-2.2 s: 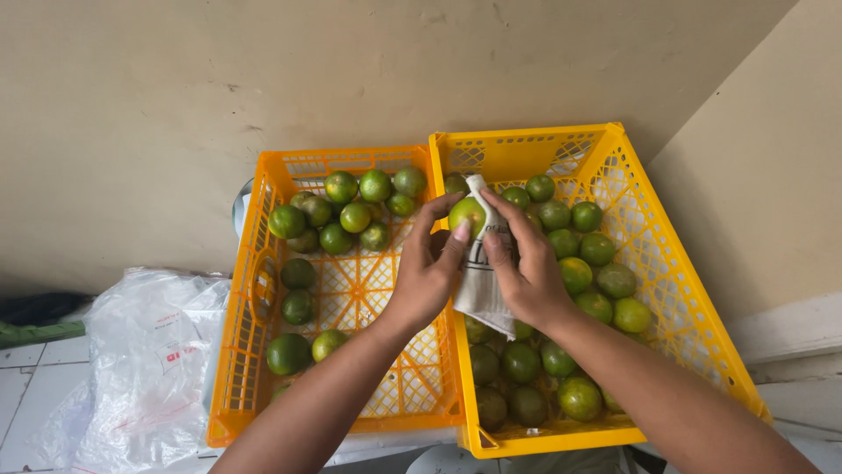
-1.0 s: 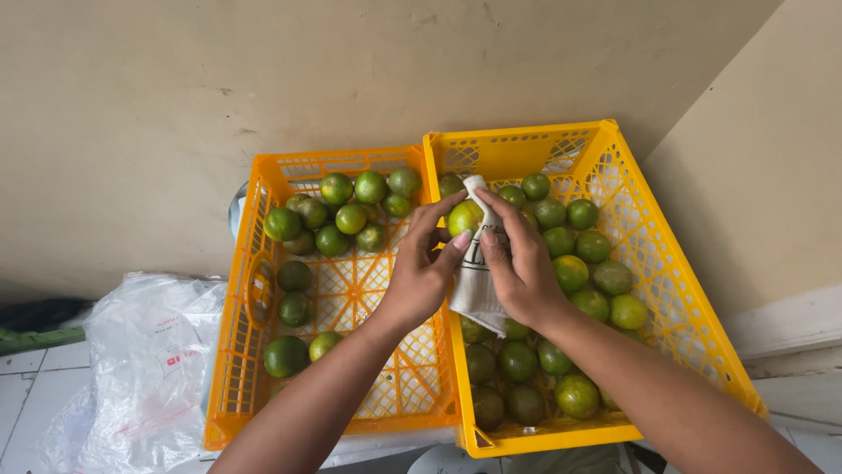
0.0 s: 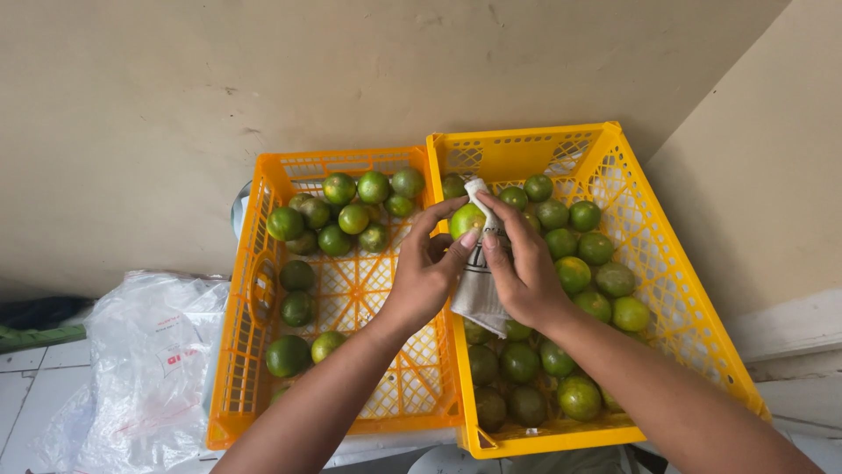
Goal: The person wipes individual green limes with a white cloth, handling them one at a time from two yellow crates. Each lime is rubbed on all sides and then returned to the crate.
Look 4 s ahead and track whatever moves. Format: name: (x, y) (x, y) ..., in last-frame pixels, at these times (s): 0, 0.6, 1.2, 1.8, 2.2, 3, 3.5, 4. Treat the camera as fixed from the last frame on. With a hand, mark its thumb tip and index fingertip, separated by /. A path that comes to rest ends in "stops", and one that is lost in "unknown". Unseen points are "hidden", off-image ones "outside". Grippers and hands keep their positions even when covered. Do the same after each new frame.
left hand: (472, 233)/(467, 200) (470, 232)/(467, 204) (456, 227)/(469, 210) (448, 221)/(455, 201) (454, 221)/(462, 200) (463, 228)/(468, 198) (448, 221)/(457, 205) (446, 222)/(447, 197)
right hand: (490, 233)/(478, 190) (487, 234)/(478, 189) (490, 231)/(473, 190) (482, 231)/(468, 196) (490, 233)/(472, 189) (489, 233)/(476, 187) (488, 234)/(477, 188) (476, 244)/(472, 195)

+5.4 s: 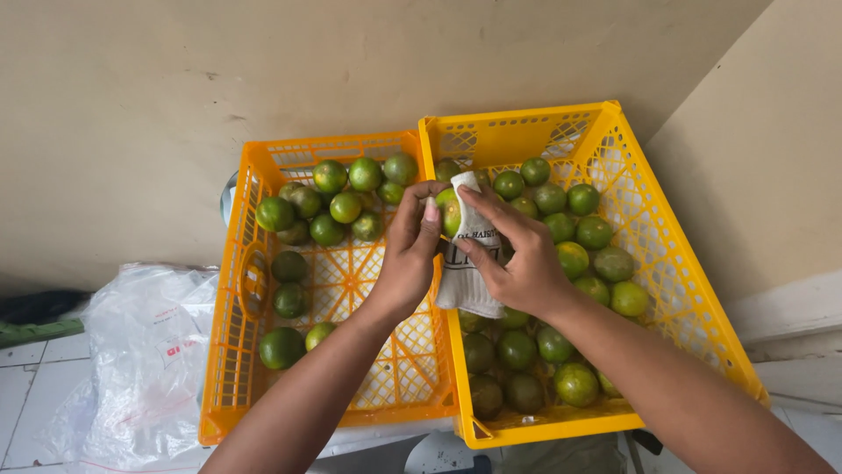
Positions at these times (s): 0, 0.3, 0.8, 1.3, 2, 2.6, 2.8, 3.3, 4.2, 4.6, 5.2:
left hand: (426, 204)/(445, 186) (450, 221)/(458, 186) (443, 211)/(454, 180) (417, 199)/(447, 190) (451, 212)/(457, 190) (448, 212)/(464, 178) (444, 220)/(457, 187) (428, 201)/(455, 193) (450, 217)/(451, 187) (454, 215)/(453, 185) (452, 212)/(458, 180)
right hand: (463, 239)/(461, 190) (466, 239)/(467, 187) (465, 237)/(468, 185) (460, 243)/(456, 194) (469, 234)/(465, 181) (466, 246)/(456, 196) (464, 252)/(460, 197) (461, 243)/(466, 182) (463, 245)/(471, 184) (464, 239)/(480, 171) (464, 240)/(473, 177)

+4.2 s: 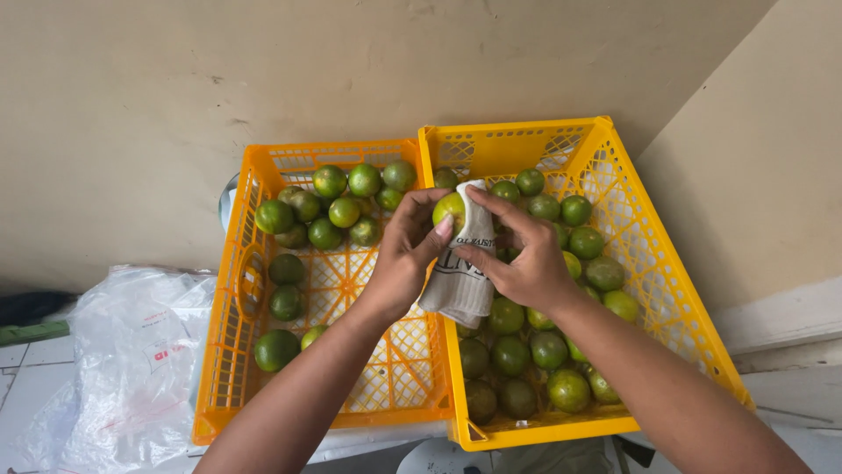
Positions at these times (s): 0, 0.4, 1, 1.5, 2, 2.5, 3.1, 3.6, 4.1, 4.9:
yellow-green lime: (450, 213) (455, 213) (457, 215) (460, 217) (463, 217) (468, 219) (466, 217) (462, 225) stops
white cloth with black lettering: (463, 265) (464, 263) (463, 269) (465, 269) (466, 267) (476, 268) (465, 275) (469, 275) stops

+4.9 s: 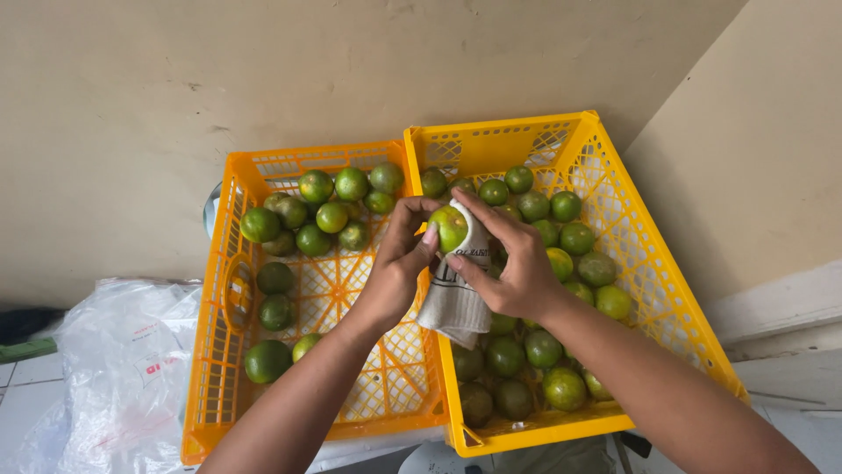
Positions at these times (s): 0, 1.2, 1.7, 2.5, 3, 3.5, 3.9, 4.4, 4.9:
yellow-green lime: (447, 228) (445, 226) (449, 223) (451, 225) (452, 224) (448, 223) (450, 221) (447, 219) (422, 205)
left hand: (429, 226)/(442, 208) (423, 216)/(442, 198) (445, 233)/(459, 193) (441, 227)/(451, 194) (433, 217)/(455, 189) (448, 227)/(454, 184) (445, 223)/(454, 185) (435, 218)/(443, 202) (409, 202)/(411, 182)
right hand: (452, 260)/(457, 190) (449, 254)/(457, 194) (456, 251)/(459, 194) (462, 247)/(458, 194) (455, 253)/(461, 194) (453, 251)/(459, 196) (451, 251)/(461, 194) (449, 239)/(473, 189) (491, 228)/(478, 193)

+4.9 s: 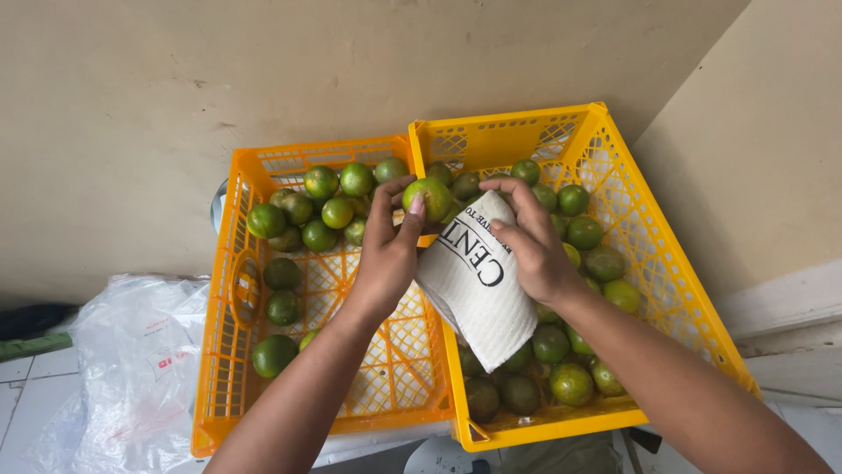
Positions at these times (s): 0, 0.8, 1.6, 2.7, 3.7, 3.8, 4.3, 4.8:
yellow-green lime: (428, 200) (389, 191) (433, 212) (447, 222) (448, 222) (449, 224) (458, 225) (527, 157)
white cloth with black lettering: (476, 279) (439, 294) (444, 304) stops
left hand: (415, 197)/(417, 177) (391, 186)/(372, 170) (431, 214)/(427, 188) (441, 221)/(438, 202) (439, 220)/(436, 203) (439, 220)/(434, 204) (448, 225)/(439, 210) (492, 221)/(487, 204)
right hand: (497, 223)/(485, 187) (457, 246)/(473, 215) (452, 245)/(459, 197) (450, 244)/(447, 200) (448, 251)/(446, 195) (445, 253)/(447, 194) (457, 245)/(453, 197) (514, 176)/(531, 139)

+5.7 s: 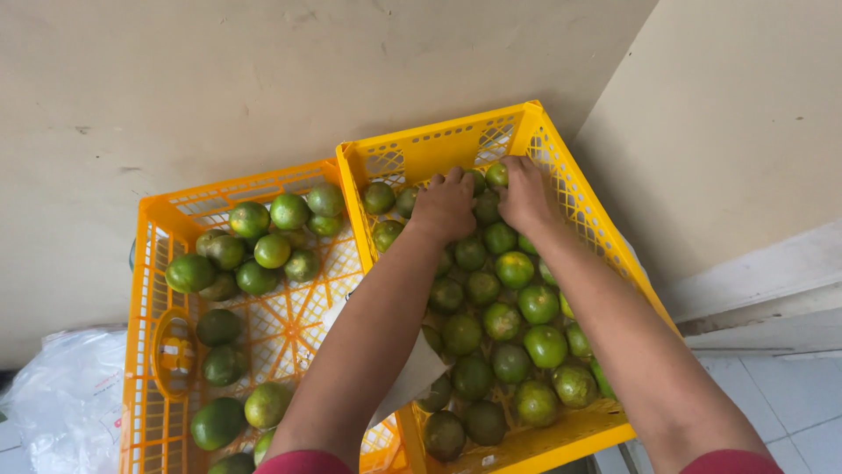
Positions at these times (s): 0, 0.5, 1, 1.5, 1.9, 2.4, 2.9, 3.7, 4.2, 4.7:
yellow-green lime: (500, 175) (501, 176) (498, 177) (500, 176) (492, 187) (471, 214) stops
white cloth with black lettering: (388, 353) (388, 353) (388, 353) (388, 353) (388, 353) (388, 353) (364, 320) (347, 237) (389, 278) (370, 309)
pale green lime: (268, 406) (268, 406) (268, 406) (268, 406) (268, 406) (268, 406) (279, 380) (310, 254) (345, 268) (331, 282)
left hand: (474, 202)/(465, 188) (471, 204)/(469, 187) (465, 207)/(472, 186) (468, 204)/(473, 185) (477, 155)/(479, 146) (332, 234)/(329, 218) (290, 386)/(288, 356) (302, 236)/(327, 215) (344, 262)/(361, 226) (327, 271)/(359, 240)
right hand: (497, 187)/(501, 163) (502, 188)/(508, 163) (503, 192)/(497, 169) (503, 187)/(500, 170) (494, 167)/(492, 157) (379, 236)/(369, 214) (393, 362)/(370, 315) (381, 267)/(359, 213) (395, 245)/(370, 222) (366, 280)/(348, 232)

